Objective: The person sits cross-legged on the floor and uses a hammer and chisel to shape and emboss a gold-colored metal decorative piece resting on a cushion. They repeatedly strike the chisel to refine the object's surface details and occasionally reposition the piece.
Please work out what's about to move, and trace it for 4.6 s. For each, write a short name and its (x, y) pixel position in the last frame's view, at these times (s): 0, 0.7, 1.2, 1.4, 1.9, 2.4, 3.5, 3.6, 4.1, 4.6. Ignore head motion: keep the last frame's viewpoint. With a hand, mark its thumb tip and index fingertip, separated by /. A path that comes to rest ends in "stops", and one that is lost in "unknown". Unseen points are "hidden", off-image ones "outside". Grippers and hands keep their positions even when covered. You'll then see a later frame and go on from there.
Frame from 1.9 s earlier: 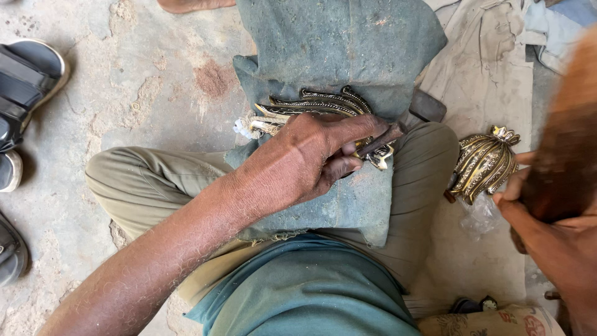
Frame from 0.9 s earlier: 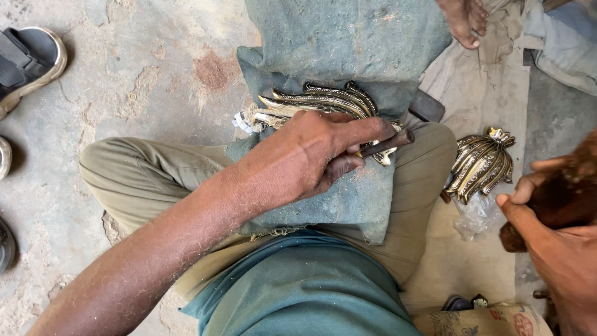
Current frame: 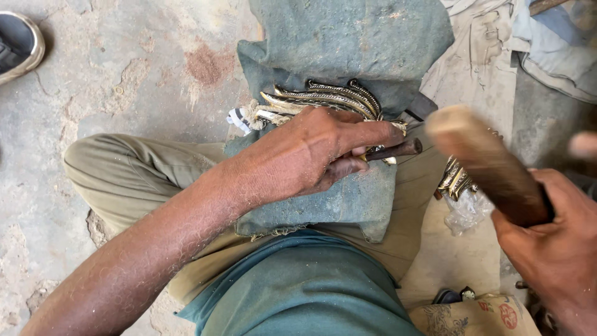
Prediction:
dark metal chisel: (390, 152) (390, 151) (388, 152) (385, 149) (384, 147) (382, 145) (375, 149) (376, 148) (380, 154) (378, 153)
wooden mallet stick: (493, 170) (558, 154) (505, 159) (488, 161) (560, 170) (555, 179) (485, 172) (585, 175) (581, 168) (588, 179)
left hand: (366, 168)/(400, 131) (361, 168)/(397, 129) (358, 167)/(396, 133) (357, 164)/(395, 132) (354, 165)/(391, 131) (355, 162)/(391, 125) (350, 163)/(384, 131) (346, 164)/(381, 132) (347, 170)/(386, 135) (350, 172)/(387, 133)
right hand: (503, 210)/(511, 189) (497, 198)/(514, 182) (496, 200)/(513, 173) (499, 201)/(508, 185) (493, 195)/(521, 174) (486, 189)/(506, 182) (510, 207)/(527, 189) (497, 197)/(515, 194) (507, 212)/(519, 186) (500, 208)/(512, 200)

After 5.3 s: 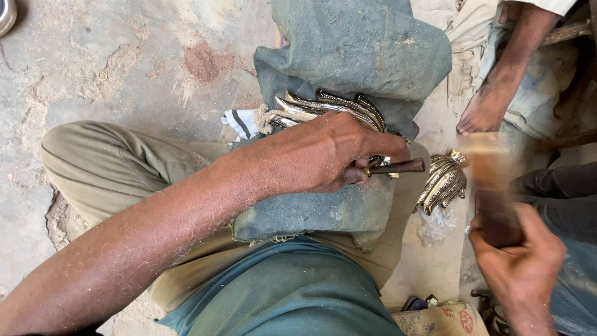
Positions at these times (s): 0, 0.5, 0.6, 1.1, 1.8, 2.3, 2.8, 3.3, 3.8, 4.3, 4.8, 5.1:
dark metal chisel: (395, 168) (393, 170) (398, 156) (401, 138) (404, 136) (400, 136) (399, 136) (397, 138) (396, 137) (398, 138) (396, 140) (396, 145)
wooden mallet stick: (493, 194) (466, 200) (536, 193) (530, 206) (507, 146) (480, 147) (516, 144) (512, 147) (490, 141) (519, 147) (459, 170) (458, 173)
left hand: (370, 184)/(411, 151) (361, 178)/(410, 151) (365, 171)/(414, 147) (375, 159)/(397, 134) (378, 158)/(390, 140) (374, 158)/(392, 133) (374, 158)/(394, 132) (372, 161)/(391, 134) (368, 160)/(392, 131) (369, 159)/(391, 134) (373, 158)/(393, 135) (373, 160)/(399, 134)
right hand: (475, 233)/(490, 207) (479, 238)/(489, 225) (464, 235)/(487, 217) (471, 209)/(499, 195) (478, 196)/(498, 156) (475, 197)/(484, 162) (472, 190)/(494, 152) (461, 189)/(481, 155) (457, 194)/(469, 170) (467, 195)/(482, 172) (464, 199)/(480, 170) (464, 202)/(482, 173)

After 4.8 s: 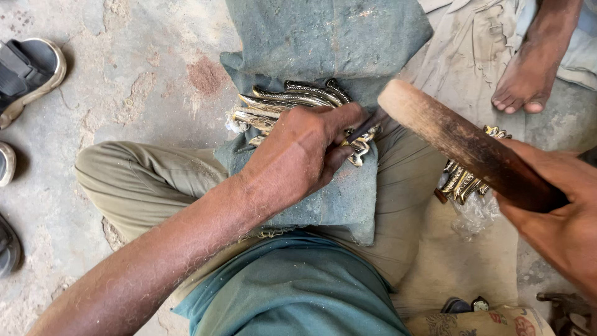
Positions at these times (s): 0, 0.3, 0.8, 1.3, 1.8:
dark metal chisel: (365, 127) (364, 132) (364, 135) (363, 144) (374, 151)
wooden mallet stick: (476, 149) (473, 152) (472, 155) (471, 170) (522, 161)
left hand: (344, 151)/(358, 123) (343, 153)/(362, 121) (340, 158)/(362, 123) (344, 160)/(371, 127) (347, 169)/(376, 135)
right hand: (488, 183)/(503, 145) (486, 188)/(505, 149) (486, 201)/(505, 170) (478, 209)/(497, 176) (466, 204)/(490, 184)

